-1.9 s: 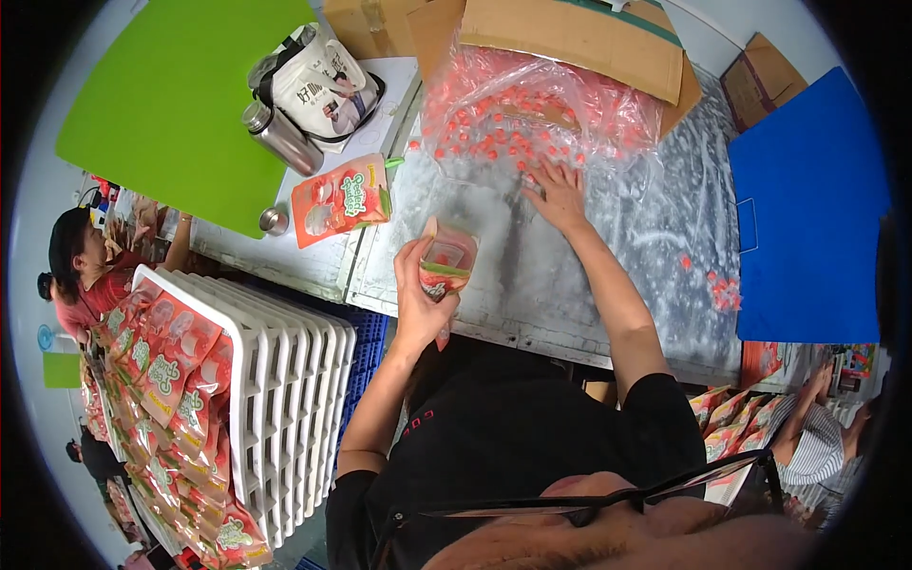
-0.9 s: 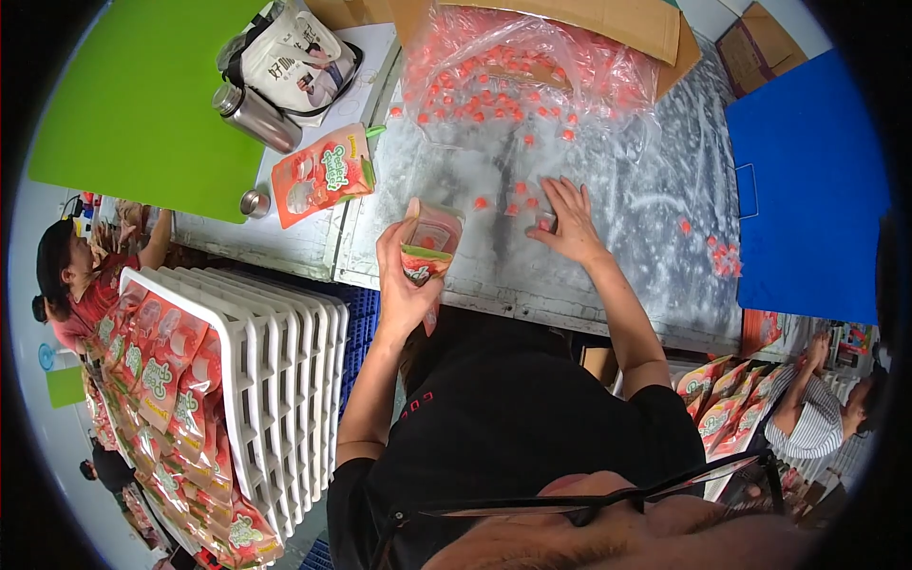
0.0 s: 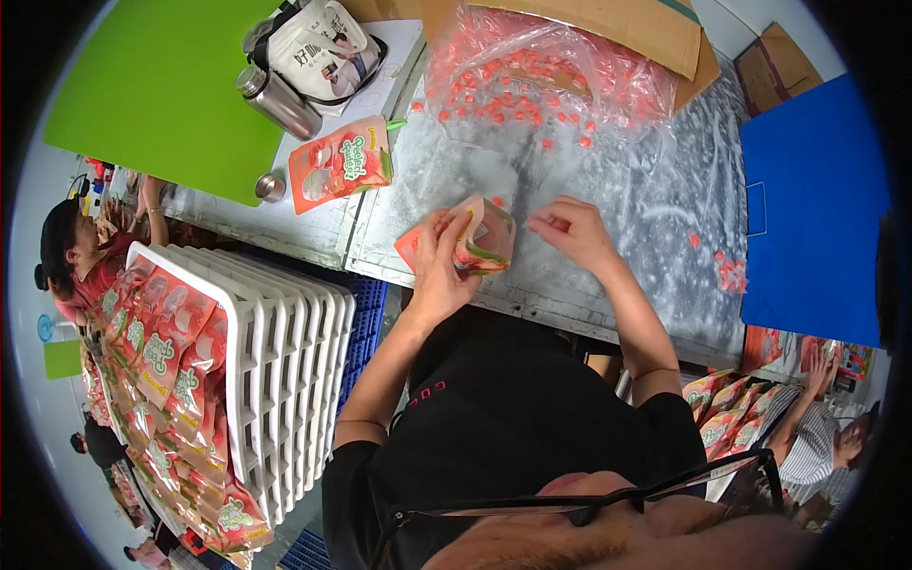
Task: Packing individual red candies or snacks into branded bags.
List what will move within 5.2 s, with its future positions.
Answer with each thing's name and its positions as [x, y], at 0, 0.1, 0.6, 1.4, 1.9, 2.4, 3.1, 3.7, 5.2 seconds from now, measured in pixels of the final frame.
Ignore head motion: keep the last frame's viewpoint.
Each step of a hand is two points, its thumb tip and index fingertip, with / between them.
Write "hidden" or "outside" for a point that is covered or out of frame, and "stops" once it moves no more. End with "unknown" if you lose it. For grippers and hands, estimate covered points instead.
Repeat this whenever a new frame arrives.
red printed candy pouch: [459, 239] [457, 242] [475, 236] [457, 231] [428, 242] [433, 246] [431, 245] [456, 250] [463, 150]
handful of wrapped red candies: [550, 222] [523, 228] hidden hidden hidden hidden hidden hidden hidden
handful of wrapped red candies: hidden hidden hidden hidden [527, 152] [533, 200] [538, 210] [528, 225] [496, 228]
left hand: [471, 270]/[466, 214] [476, 273]/[474, 217] [483, 267]/[472, 207] [474, 260]/[437, 200] [442, 268]/[405, 212] [444, 272]/[414, 214] [442, 270]/[410, 214] [467, 274]/[435, 218] [477, 167]/[449, 106]
right hand: [536, 226]/[539, 219] [513, 233]/[519, 225] [522, 194]/[503, 179] [489, 216]/[484, 186] [514, 155]/[513, 131] [554, 200]/[551, 171] [568, 203]/[564, 175] [514, 233]/[510, 219] [479, 225]/[474, 214]

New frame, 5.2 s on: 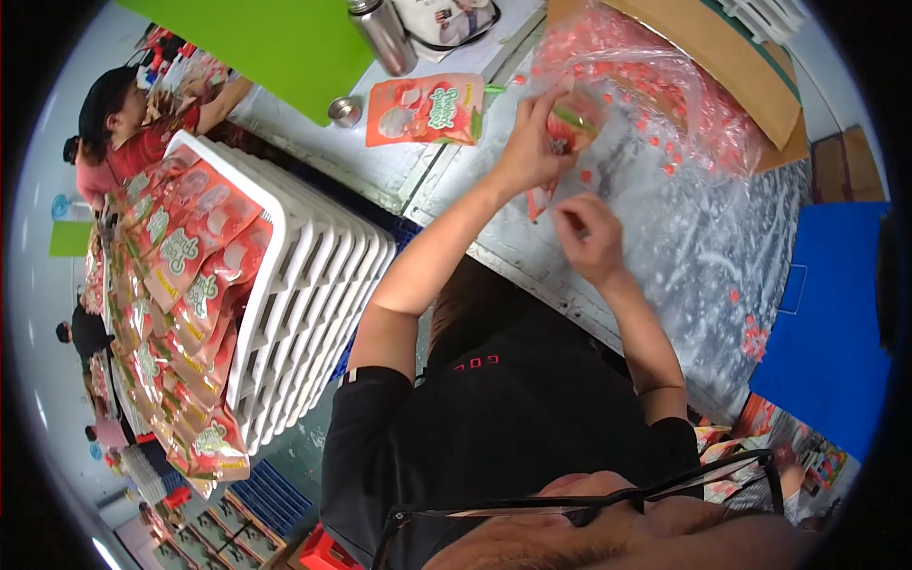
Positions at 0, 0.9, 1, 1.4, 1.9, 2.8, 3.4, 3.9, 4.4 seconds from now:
red printed candy pouch: [564, 138] [531, 168] [523, 172] [521, 199] [526, 199] [528, 208] [530, 233] [521, 224] [527, 250]
handful of wrapped red candies: [574, 224] [577, 163] [544, 168] hidden hidden hidden hidden hidden hidden
left hand: [571, 159]/[565, 92] [523, 190]/[497, 143] [524, 193]/[489, 145] [517, 217]/[503, 149] [531, 225]/[531, 176] [531, 211]/[532, 190] [516, 198]/[522, 190] [498, 192]/[510, 188] [519, 237]/[523, 223]
right hand: [559, 215]/[559, 203] [573, 161]/[566, 145] [557, 157]/[554, 135] [537, 233]/[532, 202] [553, 221]/[547, 214] [563, 207]/[567, 185] [564, 192]/[557, 198] [553, 216]/[551, 222] [547, 225]/[542, 219]

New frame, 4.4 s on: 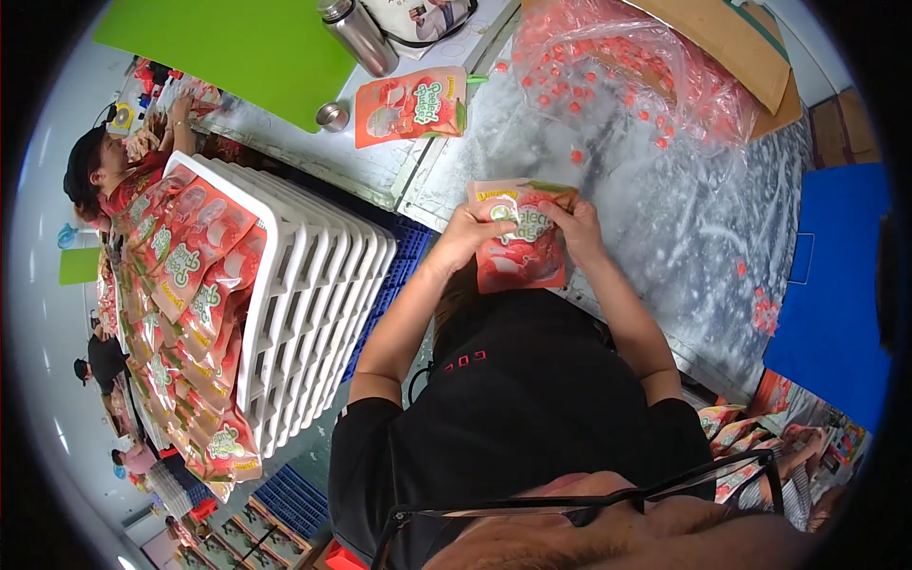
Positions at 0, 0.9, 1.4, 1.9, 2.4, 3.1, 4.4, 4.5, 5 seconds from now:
red printed candy pouch: [522, 235] [522, 240] [490, 217] [145, 242] [183, 235] [168, 231] stops
red printed candy pouch: [410, 107] [410, 107] [410, 107] [410, 107] [410, 107] [410, 107] [406, 109] [413, 105] [490, 207]
left hand: [511, 223]/[515, 208] [512, 205]/[518, 197] [440, 175]/[461, 171] [151, 257]/[134, 257] [220, 193]/[187, 195] [151, 252]/[139, 271] [445, 120]/[437, 120] [451, 128]/[438, 134] [522, 222]/[516, 228]
right hand: [539, 209]/[534, 202] [548, 208]/[541, 205] [522, 153]/[509, 155] [497, 162]/[486, 163] [554, 163]/[545, 164] [626, 104]/[626, 99] [612, 143]/[615, 120] [620, 153]/[622, 130] [535, 243]/[534, 224]

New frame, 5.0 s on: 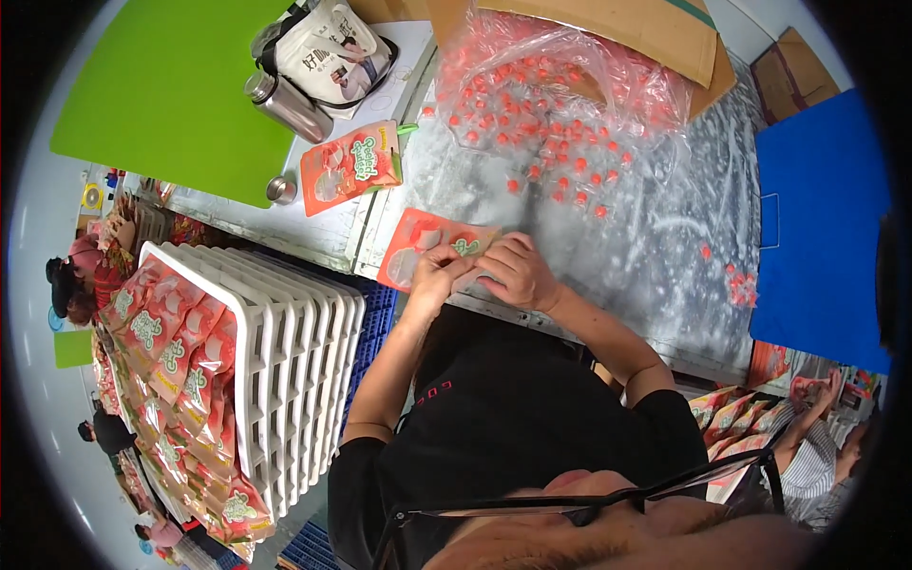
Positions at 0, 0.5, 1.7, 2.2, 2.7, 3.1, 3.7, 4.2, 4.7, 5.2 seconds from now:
red printed candy pouch: [440, 252] [438, 269] [454, 302] [435, 283] [434, 260] [425, 255] [457, 250] [447, 238] [444, 244] [440, 247]
handful of wrapped red candies: hidden hidden [522, 195] [523, 223] [506, 232] [501, 242] [490, 222] hidden hidden hidden
handful of wrapped red candies: hidden hidden hidden hidden hidden hidden hidden [568, 159] [550, 214] [550, 214]
left hand: [472, 262]/[467, 268] [474, 260]/[467, 265] [448, 316]/[461, 268] [428, 304]/[431, 250] [445, 281]/[430, 232] [441, 272]/[437, 225] [489, 277]/[467, 220] [462, 255]/[426, 211] [457, 261]/[426, 214] [454, 265]/[426, 218]
right hand: [487, 279]/[481, 262] [466, 307]/[461, 287] [498, 214]/[506, 192] [530, 216]/[539, 191] [496, 248]/[493, 232] [506, 246]/[504, 238] [485, 201]/[476, 207] [541, 165]/[548, 144] [604, 194]/[588, 176] [570, 218]/[576, 192]

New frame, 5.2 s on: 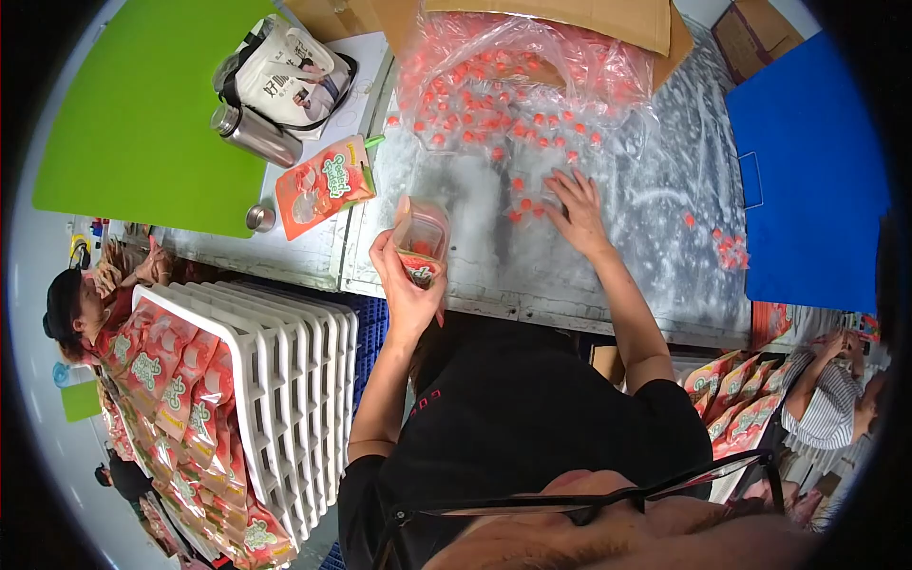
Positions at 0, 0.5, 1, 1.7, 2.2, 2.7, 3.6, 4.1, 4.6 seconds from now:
red printed candy pouch: [420, 252] [427, 248] [428, 249] [450, 249] [468, 246] [454, 251] [446, 252] [442, 253] [447, 268]
handful of wrapped red candies: [526, 205] [520, 210] [511, 220] [478, 221] hidden hidden hidden hidden hidden
handful of wrapped red candies: hidden hidden hidden hidden hidden [523, 166] [526, 204] [525, 202] [518, 217]
left hand: [436, 268]/[401, 226] [439, 267]/[406, 224] [437, 268]/[405, 224] [484, 269]/[453, 216] [494, 270]/[460, 216] [471, 276]/[438, 223] unknown
right hand: [548, 206]/[550, 180] [510, 220]/[511, 177] [501, 232]/[493, 204] [461, 225]/[462, 212] [475, 181]/[469, 178] [517, 173]/[516, 151] [526, 220]/[529, 182] [538, 224]/[551, 181] [505, 229]/[502, 210]

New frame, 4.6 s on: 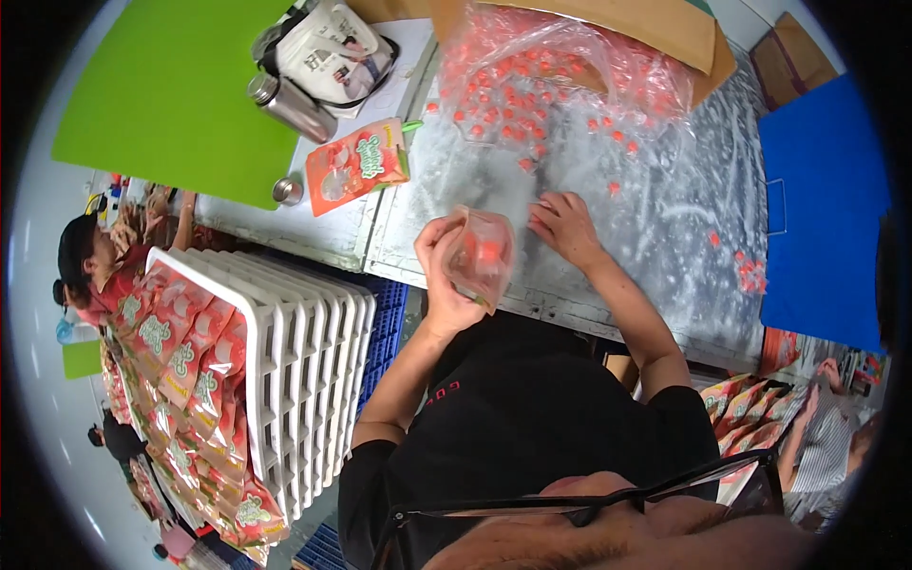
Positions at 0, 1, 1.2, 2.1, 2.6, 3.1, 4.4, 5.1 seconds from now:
red printed candy pouch: [477, 259] [466, 246] [469, 262] [477, 266] [463, 252] [465, 239] [491, 276] [493, 276]
handful of wrapped red candies: [549, 217] [488, 250] hidden hidden hidden hidden hidden hidden
left hand: [493, 268]/[460, 221] [497, 294]/[424, 224] [460, 276]/[455, 250] [472, 289]/[475, 259] [438, 226]/[449, 217] [450, 231]/[452, 216] [489, 299]/[493, 261] [485, 249]/[493, 254]
right hand: [534, 228]/[533, 208] [495, 286]/[486, 259] [512, 283]/[502, 278] [498, 279]/[483, 260] [472, 205]/[462, 202] [473, 203]/[464, 199] [503, 244]/[502, 228] [513, 254]/[517, 249]

